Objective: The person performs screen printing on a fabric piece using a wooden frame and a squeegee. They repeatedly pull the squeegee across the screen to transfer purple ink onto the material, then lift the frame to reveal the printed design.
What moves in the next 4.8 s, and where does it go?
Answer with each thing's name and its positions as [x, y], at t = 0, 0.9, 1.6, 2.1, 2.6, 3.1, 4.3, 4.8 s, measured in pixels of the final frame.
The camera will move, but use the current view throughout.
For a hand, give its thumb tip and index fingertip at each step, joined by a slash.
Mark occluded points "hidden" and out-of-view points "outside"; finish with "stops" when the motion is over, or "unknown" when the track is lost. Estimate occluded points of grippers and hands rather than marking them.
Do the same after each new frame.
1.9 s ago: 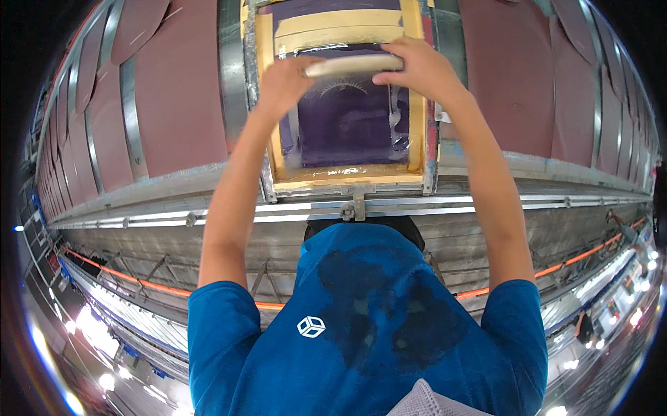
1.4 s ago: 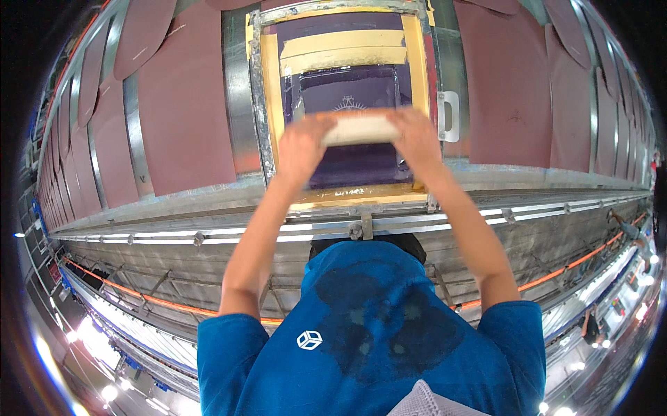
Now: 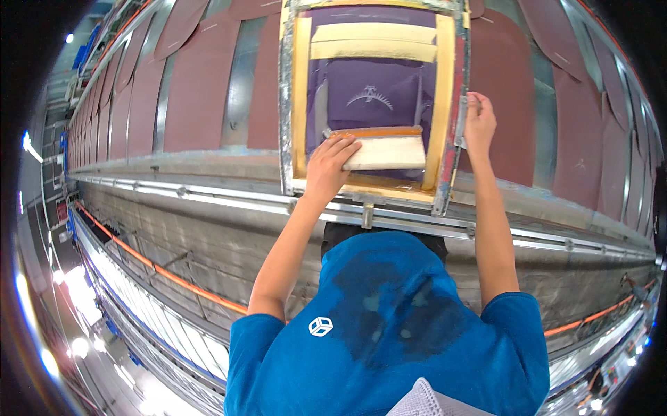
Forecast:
wooden squeegee with orange blade: [379, 149] [381, 93] [386, 68] [377, 134] [376, 154] [368, 147] [396, 159] [405, 149]
screen printing frame with purple mesh: [371, 100] [374, 98] [374, 98] [374, 98] [378, 109] [370, 95] [408, 113] [416, 115]
left hand: [343, 167]/[358, 143] [344, 102]/[359, 86] [352, 73]/[363, 58] [342, 138]/[355, 124] [345, 168]/[358, 146] [334, 167]/[347, 143] [363, 179]/[378, 157] [372, 157]/[390, 143]
right hand: [472, 96]/[471, 95] [415, 90]/[425, 75] [417, 78]/[416, 65] [399, 151]/[407, 129] [474, 101]/[475, 98] [459, 94]/[458, 89] [483, 114]/[482, 112] [479, 118]/[485, 108]

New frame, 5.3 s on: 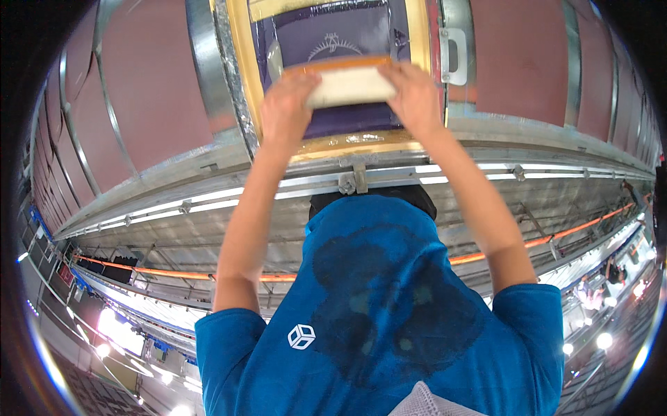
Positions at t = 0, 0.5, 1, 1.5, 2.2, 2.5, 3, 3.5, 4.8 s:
wooden squeegee with orange blade: [347, 83] [337, 40] [317, 3] [327, 100] [225, 75] [229, 79] [248, 11] [311, 16] [250, 91]
screen printing frame with purple mesh: [332, 47] [332, 47] [332, 47] [331, 27] [332, 31] [336, 28] [342, 26] [331, 35] [344, 33]
left hand: [297, 100]/[319, 77] [292, 54]/[305, 32] [271, 28]/[284, 9] [285, 134]/[303, 108] [237, 108]/[228, 104] [245, 106]/[231, 105] [249, 47]/[236, 41] [267, 43]/[286, 16] [266, 120]/[257, 118]
right hand: [392, 92]/[383, 70] [381, 49]/[372, 25] [427, 19]/[435, 10] outside outside outside [417, 1]/outside [403, 5]/outside outside

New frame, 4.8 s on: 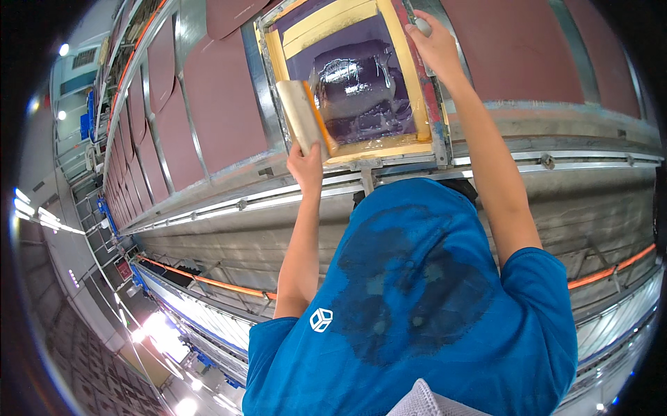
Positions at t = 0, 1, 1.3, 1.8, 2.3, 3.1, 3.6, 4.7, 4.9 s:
wooden squeegee with orange blade: [303, 120] [336, 110] [303, 122] [298, 106] [352, 140] [376, 129] [372, 111] [375, 149] [390, 152]
screen printing frame with purple mesh: [349, 68] [354, 70] [340, 78] [334, 77] [344, 84] [342, 87] [342, 87] [355, 81] [366, 73]
left hand: [316, 143]/[310, 142] [348, 138]/[336, 132] [321, 149]/[312, 143] [311, 146]/[303, 136] [326, 166]/[330, 143] [346, 136]/[357, 123] [343, 124]/[352, 109] [343, 170]/[352, 147] [355, 178]/[364, 153]
right hand: [407, 26]/[416, 15] [419, 27]/[430, 15] [427, 29]/[434, 15] [431, 41]/[433, 33] [442, 56]/[444, 50] [417, 129]/[406, 112] [414, 111]/[402, 96] [455, 52]/[458, 49] [475, 37]/[476, 35]

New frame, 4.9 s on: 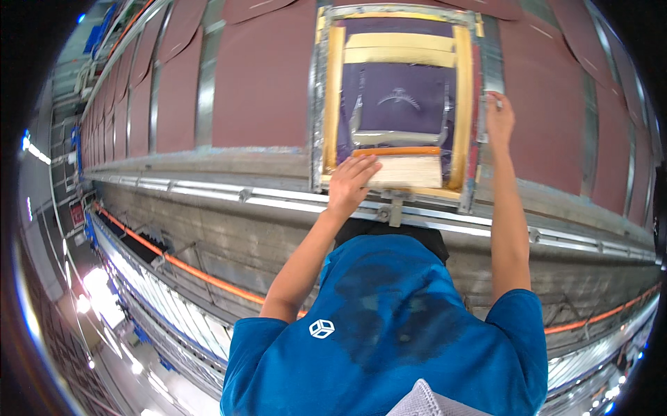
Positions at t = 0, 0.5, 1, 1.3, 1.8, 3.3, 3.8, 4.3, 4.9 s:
wooden squeegee with orange blade: [399, 168] [362, 138] [355, 164] [366, 124] [373, 84] [373, 125] [386, 138] [359, 132] [359, 113]
screen printing frame with purple mesh: [398, 100] [353, 88] [361, 82] [370, 86] [370, 86] [370, 86] [390, 87] [357, 89] [367, 93]
left hand: [364, 182]/[379, 164] [328, 160]/[340, 139] [326, 178]/[340, 160] [334, 139]/[351, 120] [341, 90]/[355, 79] [342, 129]/[349, 119] [355, 149]/[368, 131] [327, 153]/[342, 128] [327, 127]/[345, 106]
right hand: [490, 95]/[491, 93] [452, 77]/[450, 74] [455, 70]/[455, 68] [458, 83]/[468, 80] [406, 97]/[400, 79] [408, 117]/[424, 105] [478, 78]/[479, 76] [444, 79]/[444, 77] [414, 85]/[428, 69]

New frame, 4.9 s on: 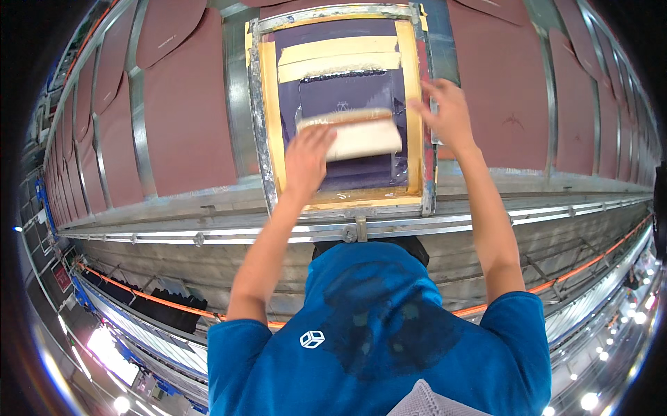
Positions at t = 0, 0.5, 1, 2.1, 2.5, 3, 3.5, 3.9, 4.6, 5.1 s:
wooden squeegee with orange blade: [351, 136] [343, 129] [363, 137] [378, 159] [362, 173] [344, 165] [354, 132] [358, 138] [360, 142] [361, 153]
screen printing frame with purple mesh: [343, 106] [343, 106] [343, 106] [365, 110] [345, 114] [333, 112] [350, 113] stops
left hand: [317, 155]/[337, 131] [314, 138]/[329, 122] [328, 146]/[345, 130] [351, 176]/[363, 155] [333, 194]/[343, 171] [318, 189]/[326, 166] [321, 151]/[333, 132] [324, 147]/[340, 132] [324, 152]/[339, 135] [325, 161]/[340, 148]
right hand: [413, 104]/[424, 86] [377, 137]/[368, 117] [399, 146]/[392, 125] [458, 97]/[459, 94] [457, 101]/[455, 97] [433, 95]/[432, 93] [405, 113]/[412, 90] [401, 144]/[387, 126] [396, 149]/[388, 131] [391, 162]/[388, 143]

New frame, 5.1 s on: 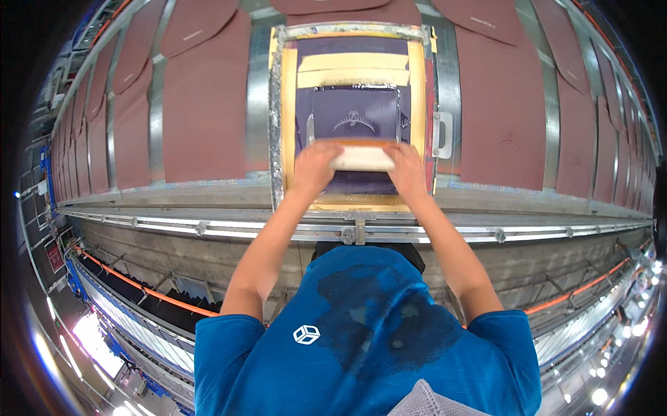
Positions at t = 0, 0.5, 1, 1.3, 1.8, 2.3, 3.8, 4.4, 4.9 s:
wooden squeegee with orange blade: [360, 156] [366, 156] [352, 167] [350, 164] [338, 130] [340, 126] [345, 140] [333, 165] [330, 138]
screen printing frame with purple mesh: [353, 120] [358, 114] [338, 112] [337, 109] [338, 100] [338, 100] [340, 99] [329, 108] [319, 76]
left hand: [325, 162]/[340, 150] [342, 170]/[352, 152] [325, 186]/[334, 163] [321, 187]/[331, 163] [304, 147]/[321, 126] [309, 132]/[324, 115] [315, 154]/[326, 133] [306, 187]/[314, 163] [291, 170]/[306, 137]
right hand: [389, 167]/[386, 148] [445, 105]/[443, 103] [441, 100]/[437, 97] [439, 99]/[437, 98] [410, 89]/[419, 76] [380, 136]/[370, 118] [434, 95]/[444, 84] [436, 97]/[436, 94] [438, 56]/[435, 51]

